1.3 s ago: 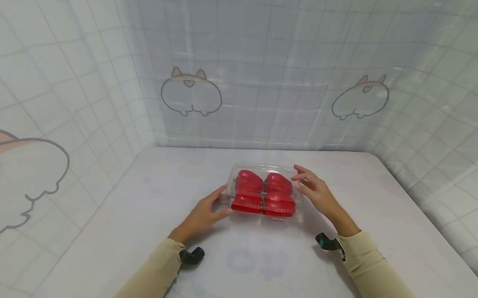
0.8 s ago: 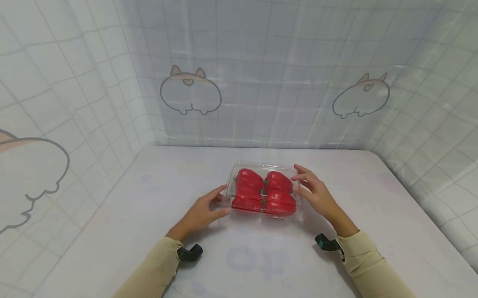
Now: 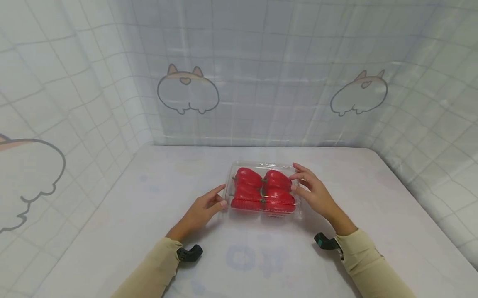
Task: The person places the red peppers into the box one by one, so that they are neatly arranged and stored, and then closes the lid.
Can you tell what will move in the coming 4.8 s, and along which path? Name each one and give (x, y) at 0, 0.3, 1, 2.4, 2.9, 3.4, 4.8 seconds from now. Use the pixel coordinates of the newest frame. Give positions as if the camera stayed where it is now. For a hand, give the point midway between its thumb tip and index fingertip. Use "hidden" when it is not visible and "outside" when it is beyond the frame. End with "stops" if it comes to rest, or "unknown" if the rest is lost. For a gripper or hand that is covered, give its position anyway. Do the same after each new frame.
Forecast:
right hand: (285, 185) (284, 185) (287, 177) (295, 179) (296, 188) (298, 197) (295, 200)

